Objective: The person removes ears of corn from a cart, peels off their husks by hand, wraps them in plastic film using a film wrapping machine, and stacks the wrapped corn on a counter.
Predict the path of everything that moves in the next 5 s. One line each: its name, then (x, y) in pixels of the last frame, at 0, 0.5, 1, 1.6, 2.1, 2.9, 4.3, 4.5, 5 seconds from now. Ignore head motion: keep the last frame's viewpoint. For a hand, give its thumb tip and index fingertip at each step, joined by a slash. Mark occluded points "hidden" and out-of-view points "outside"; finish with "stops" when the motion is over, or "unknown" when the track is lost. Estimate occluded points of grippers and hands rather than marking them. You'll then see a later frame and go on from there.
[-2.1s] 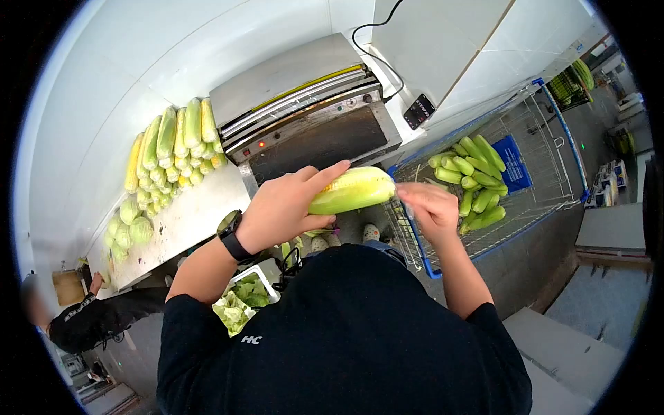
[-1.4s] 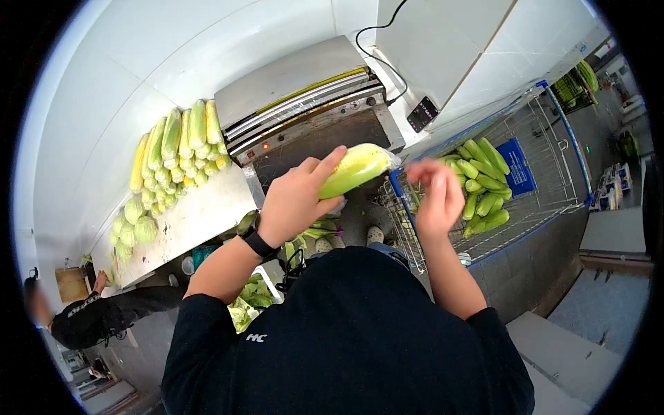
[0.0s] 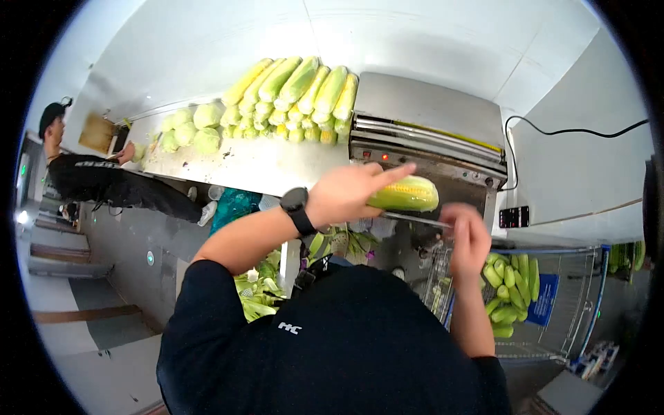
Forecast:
film-wrapped pale green ear of corn: (396, 194) (331, 115) (317, 78) (317, 79) (327, 85) (224, 104) stops
yellow ear of corn with green husk: hidden hidden hidden hidden hidden hidden (504, 316) (487, 294) (227, 316)
left hand: (378, 209)/(412, 163) (298, 113)/(308, 73) (286, 102)/(286, 78) (291, 68)/(290, 55) (325, 59)/(329, 62) (323, 88)/(327, 72) (439, 279)/(445, 271) (402, 287)/(409, 274) (204, 307)/(193, 300)
right hand: (454, 217)/(445, 210) (327, 114)/(328, 126) (306, 71)/(324, 82) (299, 84)/(324, 85) (304, 87)/(333, 83) (472, 259)/(463, 248) (506, 328)/(515, 318) (484, 319)/(494, 288) (236, 331)/(234, 301)

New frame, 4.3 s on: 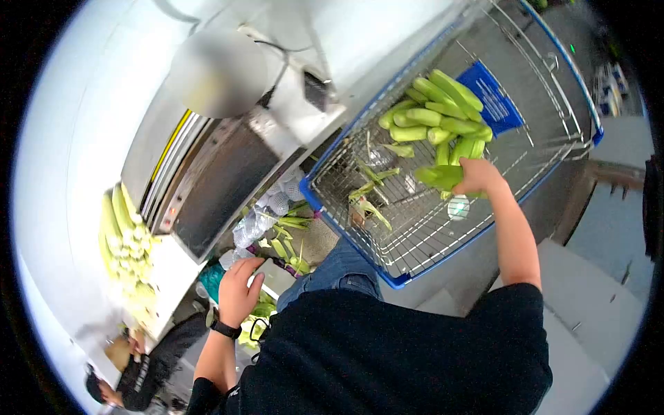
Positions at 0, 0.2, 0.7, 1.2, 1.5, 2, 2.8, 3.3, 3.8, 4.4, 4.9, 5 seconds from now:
yellow ear of corn with green husk: (444, 177) (344, 222) (228, 387) (244, 396) (234, 388) (233, 388) (229, 382) (209, 363) (225, 392) (225, 389) (207, 377) (212, 387)
green corn husk leaves: hidden hidden hidden hidden (224, 397) (228, 396) (240, 408) (275, 398) hidden hidden hidden hidden
left hand: (261, 274)/(260, 260) (240, 311)/(233, 298) (217, 392)/(211, 393) (235, 405)/(234, 408) (231, 398)/(229, 401) (232, 398)/(229, 397) (255, 413)/(253, 413) (271, 400)/(267, 400) (238, 398)/(243, 399) (241, 408)/(235, 410) (260, 401)/(256, 400) (246, 405)/(243, 406)
right hand: (459, 191)/(464, 166) (360, 260)/(355, 198) (240, 391)/(224, 375) (243, 393)/(244, 386) (232, 385)/(236, 379) (220, 389)/(230, 385) (210, 361)/(218, 361) (191, 368)/(200, 366) (206, 391)/(215, 387) (204, 391)/(217, 393) (183, 376)/(192, 378) (188, 385)/(199, 387)

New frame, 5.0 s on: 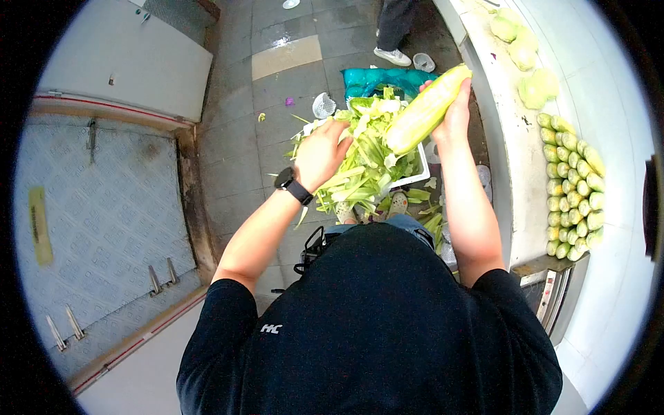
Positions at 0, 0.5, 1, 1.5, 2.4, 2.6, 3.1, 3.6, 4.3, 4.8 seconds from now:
yellow ear of corn with green husk: (426, 110) (407, 109) (415, 109) (344, 135) (494, 329) (507, 352) (540, 350) (564, 331) (561, 326) (559, 327)
left hand: (350, 144)/(346, 127) (388, 156)/(372, 155) (311, 166)/(310, 158) (349, 153)/(355, 134) (486, 323)/(520, 294) (505, 343)/(535, 330) (545, 332)/(556, 334) (569, 315)/(576, 315) (569, 311)/(573, 307) (567, 311)/(570, 310)
right hand: (470, 78)/(438, 74) (450, 73)/(419, 73) (458, 73)/(422, 71) (379, 104)/(387, 101) (480, 354)/(506, 341) (489, 370)/(512, 366) (522, 370)/(536, 368) (554, 347)/(564, 345) (551, 346)/(562, 340) (550, 345)/(558, 340)

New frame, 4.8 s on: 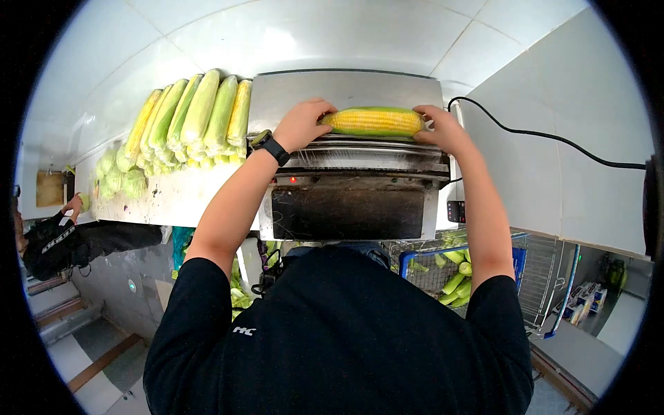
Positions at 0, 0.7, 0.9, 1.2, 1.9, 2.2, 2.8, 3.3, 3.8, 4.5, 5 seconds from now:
sheet of clear plastic film: (363, 158) (370, 157) (370, 158) (372, 158) (371, 159) (369, 157) (372, 151) (376, 161) (371, 99) (366, 109) (379, 128)
left hand: (330, 123)/(334, 108) (295, 156)/(302, 152) (295, 161)/(298, 157) (299, 163)/(299, 160) (300, 154)/(299, 150) (298, 149)/(297, 146) (306, 145)/(306, 137) (291, 160)/(291, 156) (292, 71)/(292, 74) (292, 76)/(294, 72) (373, 135)/(371, 105)
right hand: (417, 134)/(415, 108) (441, 150)/(444, 135) (444, 164)/(447, 154) (446, 169)/(450, 160) (445, 165)/(439, 160) (441, 163)/(440, 161) (439, 154)/(441, 143) (462, 164)/(463, 160) (455, 82)/(455, 83) (434, 91)/(438, 83) (392, 137)/(392, 105)

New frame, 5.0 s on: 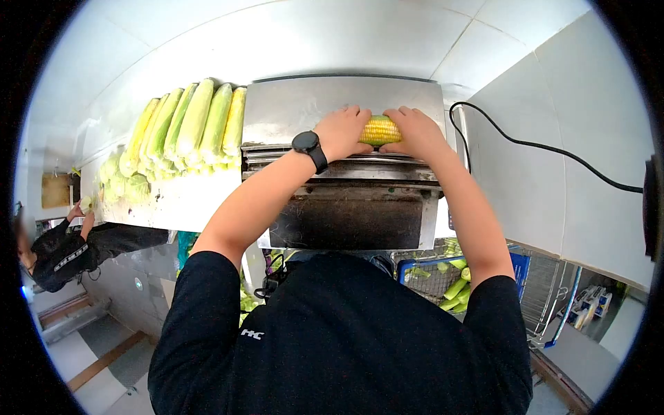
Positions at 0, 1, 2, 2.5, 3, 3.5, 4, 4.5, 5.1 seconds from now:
yellow ear of corn with green husk: (378, 131) (372, 183) (365, 212) (361, 224) (342, 258) (315, 291) (319, 318) (346, 354) (360, 349)
sheet of clear plastic film: (376, 137) (372, 176) (363, 194) (362, 210) (342, 258) (315, 291) (319, 318) (347, 357) (361, 351)
left hand: (368, 145)/(366, 113) (355, 204)/(350, 178) (344, 224)/(337, 199) (341, 236)/(333, 211) (319, 272)/(316, 246) (277, 263)/(280, 257) (269, 322)/(266, 303) (270, 332)/(340, 320) (289, 356)/(314, 314)
right hand: (387, 146)/(388, 113) (386, 201)/(393, 164) (380, 229)/(390, 198) (373, 241)/(384, 214) (351, 272)/(365, 260) (336, 310)/(342, 293) (337, 337)/(350, 312) (356, 365)/(372, 340) (367, 373)/(391, 352)

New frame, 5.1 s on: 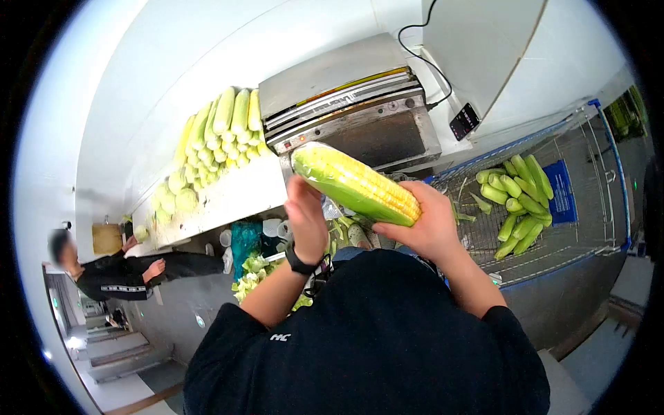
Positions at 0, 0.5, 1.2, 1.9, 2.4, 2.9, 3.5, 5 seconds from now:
yellow ear of corn with green husk: (356, 185) (321, 178) (285, 171) (294, 160) (321, 163) (347, 186) (281, 194) (291, 183)
sheet of clear plastic film: (356, 185) (321, 178) (285, 171) (294, 160) (321, 163) (347, 186) (281, 194) (291, 183)
left hand: (283, 194)/(307, 162) (323, 194)/(345, 155) (276, 179)/(302, 141) (299, 174)/(326, 136) (329, 175)/(348, 140) (287, 112)/(321, 134) (228, 144)/(246, 159) (292, 187)/(287, 181)
right hand: (378, 226)/(395, 189) (410, 215)/(436, 166) (378, 203)/(370, 185) (368, 286)/(336, 242) (374, 229)/(413, 135) (365, 237)/(372, 172) (297, 206)/(301, 180) (257, 206)/(267, 193)

